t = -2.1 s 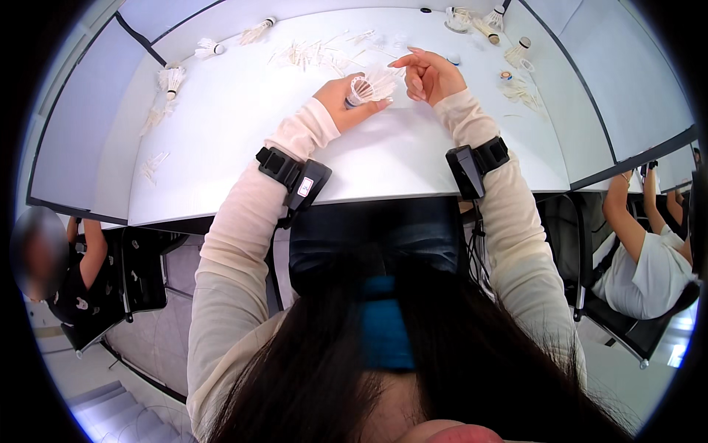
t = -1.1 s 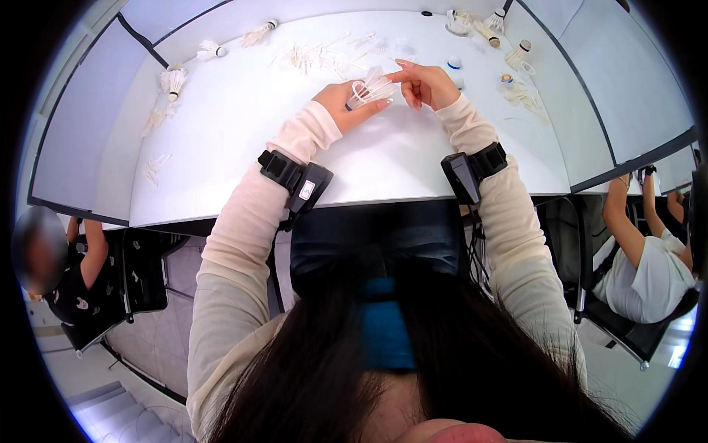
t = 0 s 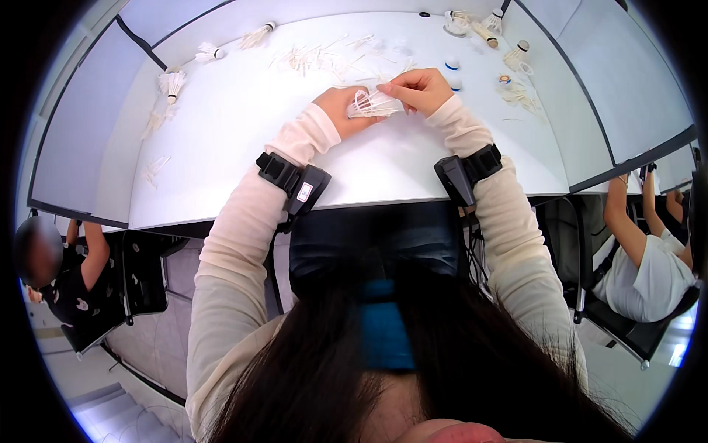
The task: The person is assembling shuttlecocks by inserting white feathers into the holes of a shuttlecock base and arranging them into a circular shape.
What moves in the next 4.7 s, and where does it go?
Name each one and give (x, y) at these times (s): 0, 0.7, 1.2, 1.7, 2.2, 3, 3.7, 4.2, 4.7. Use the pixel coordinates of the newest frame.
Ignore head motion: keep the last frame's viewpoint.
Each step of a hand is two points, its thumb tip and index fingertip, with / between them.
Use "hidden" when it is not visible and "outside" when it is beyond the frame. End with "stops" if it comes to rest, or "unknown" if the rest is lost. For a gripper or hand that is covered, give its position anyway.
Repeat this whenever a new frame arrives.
partly assembled shuttlecock with blue-banded base: (372, 104) (370, 109) (371, 107) (371, 106) (370, 101) (369, 99) (373, 100) (371, 96) (367, 88)
left hand: (383, 120)/(374, 106) (378, 120)/(376, 106) (380, 125)/(378, 110) (375, 121)/(376, 109) (377, 118)/(366, 100) (376, 115)/(364, 98) (381, 117)/(367, 96) (381, 113)/(368, 96) (369, 103)/(363, 85)
right hand: (383, 91)/(385, 94) (379, 95)/(384, 103) (384, 86)/(385, 94) (383, 83)/(383, 93) (385, 79)/(386, 89) (383, 82)/(387, 90) (383, 85)/(391, 94) (384, 79)/(388, 87) (391, 69)/(390, 81)

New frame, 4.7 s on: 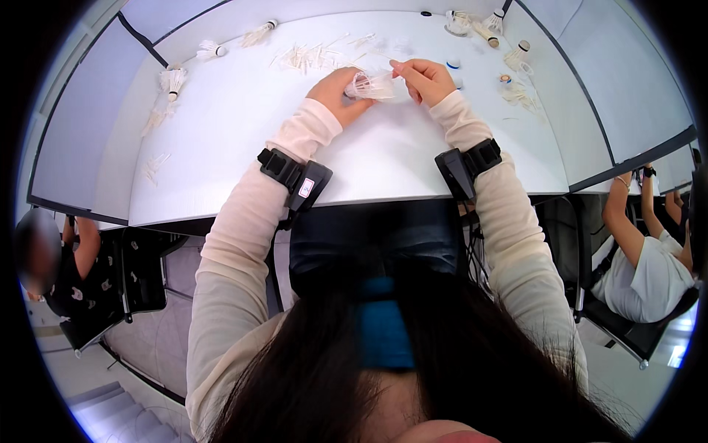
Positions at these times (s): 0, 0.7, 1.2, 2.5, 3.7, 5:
partly assembled shuttlecock with blue-banded base: (368, 86) (334, 60) (291, 47) (337, 67) (332, 67) (397, 138)
pile of loose white feathers: (317, 55) (317, 55) (324, 54) (364, 84) (371, 90) (371, 90)
white feather: hidden hidden hidden hidden (389, 80) (465, 119)
left hand: (371, 101)/(365, 84) (351, 67)/(338, 58) (307, 45)/(286, 41) (351, 75)/(356, 64) (346, 76)/(341, 60) (409, 153)/(400, 140)
right hand: (393, 67)/(392, 79) (395, 73)/(396, 85) (391, 84)/(378, 79) (387, 93)/(376, 88) (398, 81)/(401, 62) (454, 125)/(458, 123)

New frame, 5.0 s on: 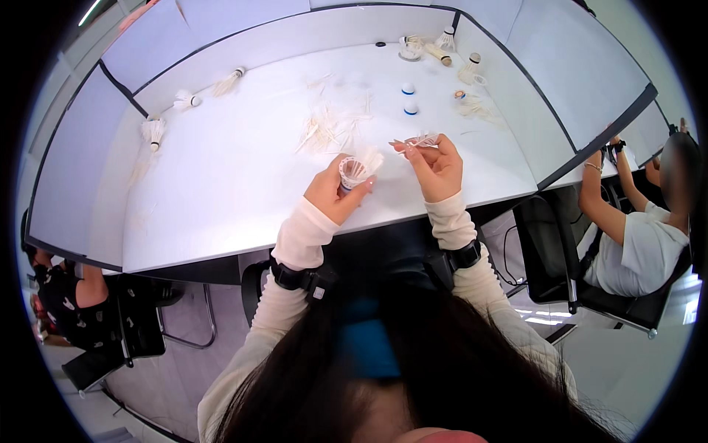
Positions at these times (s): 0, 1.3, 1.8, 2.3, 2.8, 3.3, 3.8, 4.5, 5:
white feather: (418, 141) (400, 165) (398, 161) (396, 165) (403, 161) (397, 162) (393, 167) (385, 172) (380, 174)
left hand: (369, 183)/(360, 172) (369, 184)/(351, 169) (373, 187)/(346, 172) (368, 187)/(346, 163) (367, 189)/(344, 162) (366, 190)/(347, 159) (364, 192)/(348, 161) (369, 190)/(355, 170) (371, 190)/(358, 165)
right hand: (408, 149)/(412, 146) (392, 173)/(385, 170) (388, 171)/(386, 170) (383, 174)/(394, 184) (391, 168)/(401, 177) (386, 172)/(399, 181) (385, 174)/(402, 184) (392, 164)/(395, 174) (386, 168)/(391, 175)

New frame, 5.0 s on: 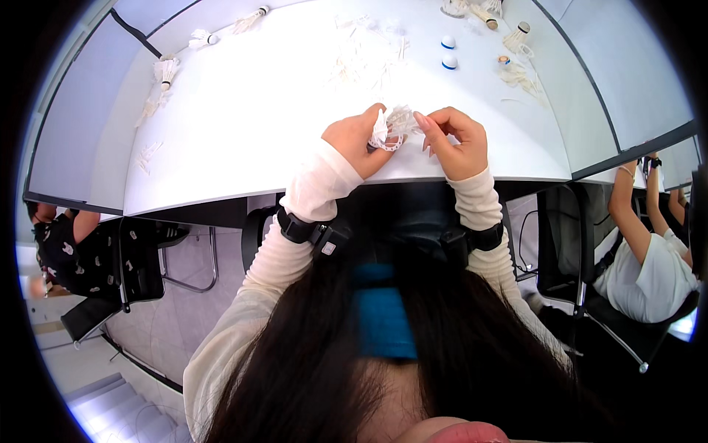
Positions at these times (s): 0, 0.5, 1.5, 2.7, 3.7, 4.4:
right hand: (418, 120)/(423, 129) (414, 129)/(419, 136) (406, 134)/(418, 136) (403, 137)/(412, 146) stops

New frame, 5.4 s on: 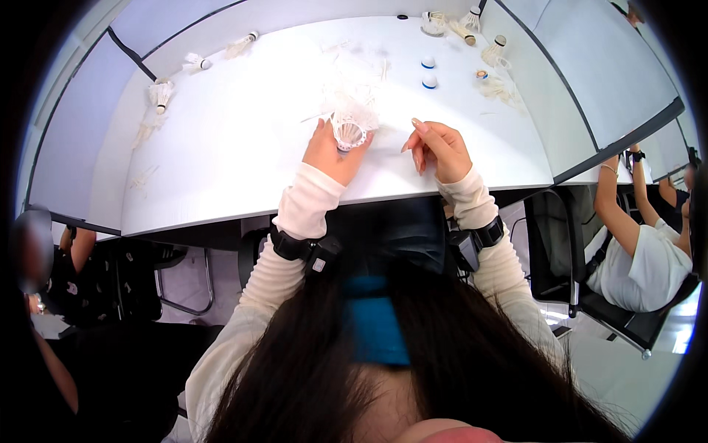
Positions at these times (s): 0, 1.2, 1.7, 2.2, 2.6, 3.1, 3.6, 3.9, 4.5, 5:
partly assembled shuttlecock with blue-banded base: (351, 128) (334, 126) (347, 137) (354, 143) (360, 146) (362, 151) (363, 154) (361, 155) (363, 152) (358, 149)
pile of loose white feathers: (348, 100) (371, 92) stops
white feather: hidden (379, 132) (379, 137) (384, 144) (393, 139) (391, 141) (393, 144) (394, 144) (400, 140) (402, 132)
left hand: (367, 135)/(354, 116) (346, 128)/(336, 119) (356, 140)/(355, 136) (363, 147)/(362, 135) (376, 152)/(371, 143) (376, 159)/(370, 147) (375, 162)/(369, 149) (372, 159)/(368, 147) (373, 157)/(368, 144) (370, 153)/(368, 139)
right hand: (419, 121)/(406, 150) (392, 166)/(392, 143) (396, 163)/(392, 146) (407, 150)/(395, 142) (410, 143)/(402, 111) (410, 142)/(403, 109) (410, 140)/(404, 110) (410, 139)/(404, 111) (418, 129)/(415, 106) (411, 130)/(411, 134)

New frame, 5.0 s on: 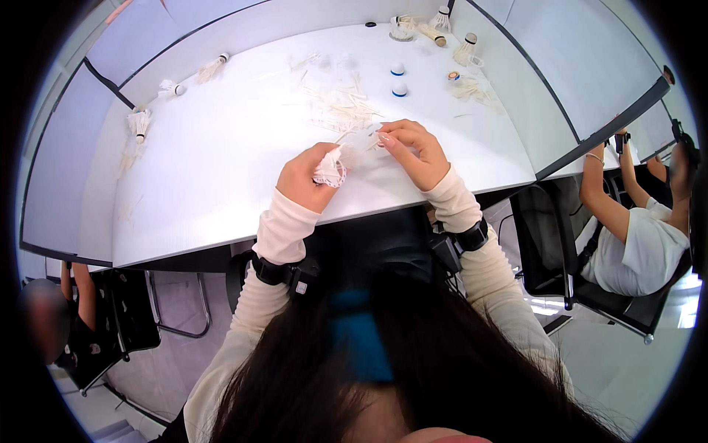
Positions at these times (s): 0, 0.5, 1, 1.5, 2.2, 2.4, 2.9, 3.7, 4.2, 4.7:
partly assembled shuttlecock with blue-banded base: (331, 167) (333, 165) (333, 158) (347, 159) (344, 164) (341, 161) (347, 169) stops
white feather: (374, 145) (375, 151) (372, 156) (373, 159) (371, 166) (371, 164) (369, 164) stops
right hand: (383, 143)/(383, 146) (384, 143)/(387, 147) (388, 146)/(394, 150) (387, 167)/(390, 167) (384, 171)/(391, 170) (386, 170)/(392, 171) (382, 168)/(390, 170) (374, 168)/(380, 164) stops

